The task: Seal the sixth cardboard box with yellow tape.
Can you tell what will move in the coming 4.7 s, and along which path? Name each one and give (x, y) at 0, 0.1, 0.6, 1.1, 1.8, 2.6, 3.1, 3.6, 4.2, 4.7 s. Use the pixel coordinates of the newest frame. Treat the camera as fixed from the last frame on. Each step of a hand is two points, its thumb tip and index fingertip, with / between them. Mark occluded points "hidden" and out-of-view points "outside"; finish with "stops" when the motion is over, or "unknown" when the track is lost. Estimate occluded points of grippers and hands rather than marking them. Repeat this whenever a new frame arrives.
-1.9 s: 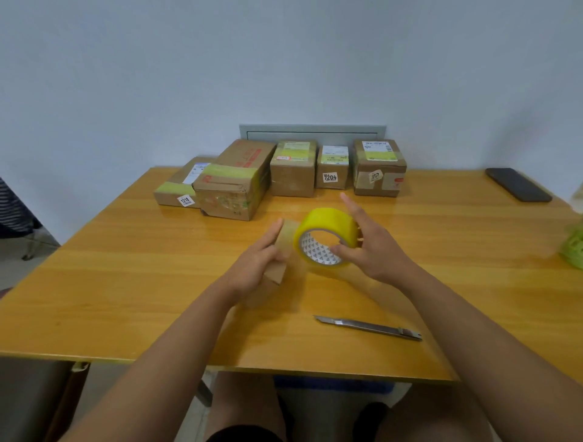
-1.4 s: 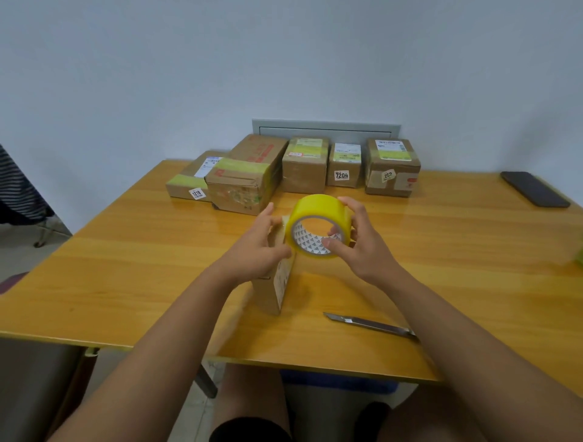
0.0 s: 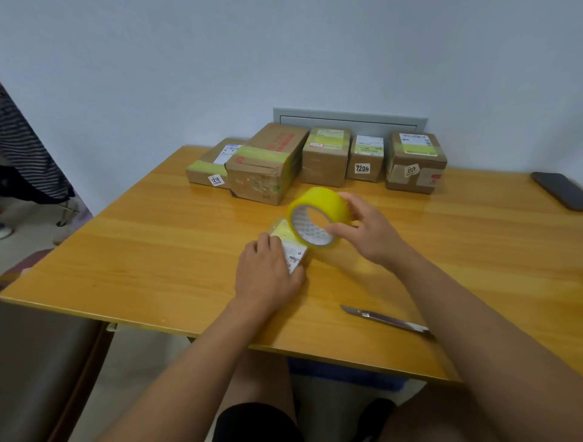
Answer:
small flat cardboard box: (284, 249) (288, 247) (301, 234) (315, 233) (304, 242) (302, 243) (312, 246) (310, 251) (305, 251) (303, 251)
yellow tape roll: (319, 217) (359, 236) (363, 235) (359, 224) (340, 211) (352, 221) (384, 238) (379, 239) (377, 236) (391, 231)
left hand: (300, 261)/(276, 251) (301, 260)/(278, 247) (308, 237)/(288, 230) (311, 221)/(310, 206) (304, 216)/(314, 197) (320, 260)/(294, 235) (336, 245)/(302, 207) (332, 238)/(322, 202) (329, 234)/(316, 209) (328, 242)/(323, 211)
right hand: (324, 226)/(327, 198) (355, 238)/(356, 204) (362, 231)/(367, 198) (362, 224)/(375, 198) (343, 226)/(364, 187) (357, 224)/(356, 184) (385, 227)/(372, 204) (380, 225)/(365, 205) (380, 229)/(368, 190) (407, 229)/(382, 203)

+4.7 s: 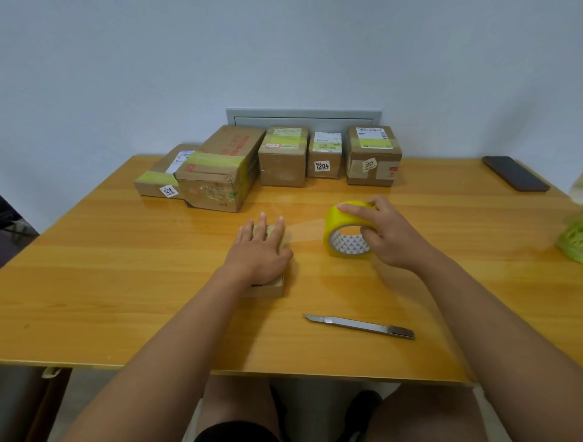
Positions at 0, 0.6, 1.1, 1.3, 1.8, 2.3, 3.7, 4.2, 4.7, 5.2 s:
metal utility knife: (360, 325) (360, 325) (358, 325) (356, 294) (288, 220) (304, 241) (304, 249) (330, 282) (329, 313) (337, 312)
left hand: (288, 247)/(282, 216) (286, 249)/(279, 217) (283, 239)/(272, 215) (281, 240)/(268, 217) (280, 244)/(271, 220) (279, 242)/(274, 224) (278, 242)/(274, 224) (278, 242)/(273, 224) (283, 244)/(275, 226) (285, 245)/(276, 226)
right hand: (365, 227)/(337, 203) (375, 237)/(365, 187) (339, 327)/(347, 324) (332, 288)/(336, 292) (294, 217)/(283, 205) (294, 233)/(293, 226) (294, 246)/(295, 241) (317, 282)/(310, 272) (334, 322)/(309, 313) (338, 311)/(321, 303)

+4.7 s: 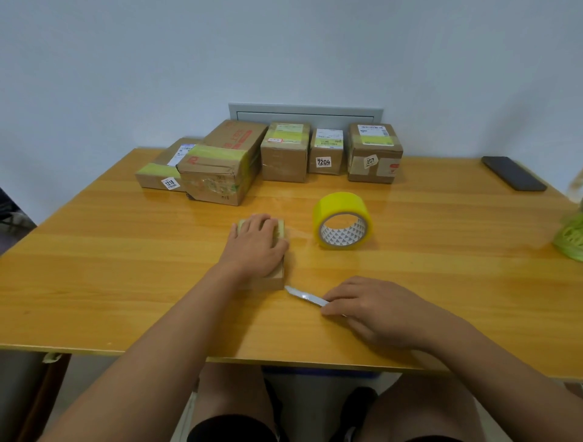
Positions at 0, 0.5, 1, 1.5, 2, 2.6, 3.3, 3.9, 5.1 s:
small flat cardboard box: (261, 254) (261, 254) (254, 256) (263, 242) (292, 237) (321, 177) (343, 143) (338, 102) (339, 104)
metal utility knife: (330, 304) (338, 303) (344, 299) stops
left hand: (285, 237)/(276, 219) (287, 237)/(277, 219) (281, 243)/(272, 217) (284, 232)/(277, 194) (314, 233)/(316, 187) (303, 218)/(336, 184) (336, 180)/(292, 142) (328, 143)/(337, 117) (338, 133)/(311, 104)
right hand: (334, 312)/(310, 303) (338, 302)/(322, 294) (318, 238)/(317, 229) (299, 216)/(304, 198) (314, 210)/(322, 201) (347, 198)/(347, 185) (361, 184)/(368, 166) (362, 125)/(354, 122) (352, 126)/(364, 106)

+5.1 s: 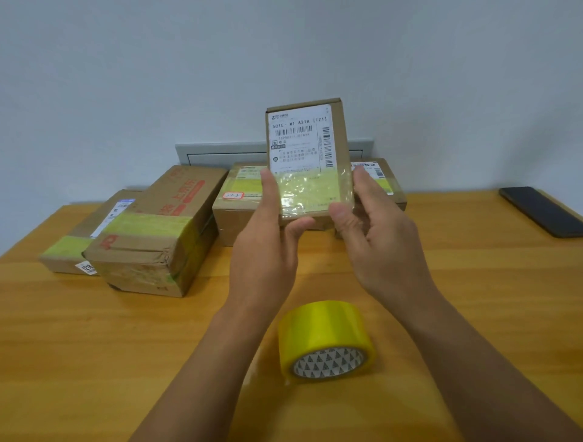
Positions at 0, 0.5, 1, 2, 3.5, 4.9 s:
small flat cardboard box: (309, 162) (309, 173) (339, 186) (468, 305) (430, 213) (426, 219)
yellow tape roll: (325, 341) (325, 341) (325, 341) (325, 341) (313, 338) (346, 404)
left hand: (310, 211)/(266, 162) (307, 223)/(306, 188) (327, 241)/(346, 200) (443, 347)/(422, 284) (413, 337)/(374, 296) (260, 365)/(268, 367)
right hand: (332, 199)/(348, 160) (326, 224)/(329, 182) (361, 238)/(358, 201) (459, 361)/(453, 310) (403, 254)/(422, 218) (362, 433)/(367, 408)

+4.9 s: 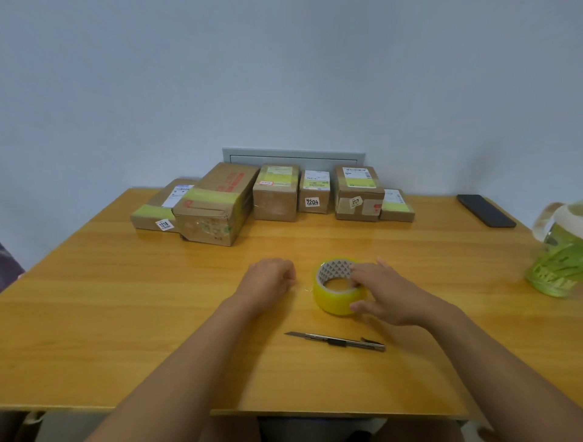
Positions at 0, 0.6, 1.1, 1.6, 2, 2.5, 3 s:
yellow tape roll: (340, 286) (335, 284) (385, 300) (405, 302) stops
metal utility knife: (336, 341) (336, 341) (336, 341) (336, 341) (334, 340) (329, 289) (317, 294)
left hand: (287, 279)/(292, 280) (278, 278)/(284, 281) (332, 281)/(336, 287) (350, 283)/(350, 270) (306, 271)/(307, 267) (328, 268)/(333, 281) (319, 263)/(324, 273)
right hand: (348, 303)/(351, 293) (333, 298)/(326, 286) (398, 318)/(386, 302) (406, 321)/(397, 292) (331, 341)/(336, 332) (327, 283)/(328, 302) (313, 306)/(309, 299)

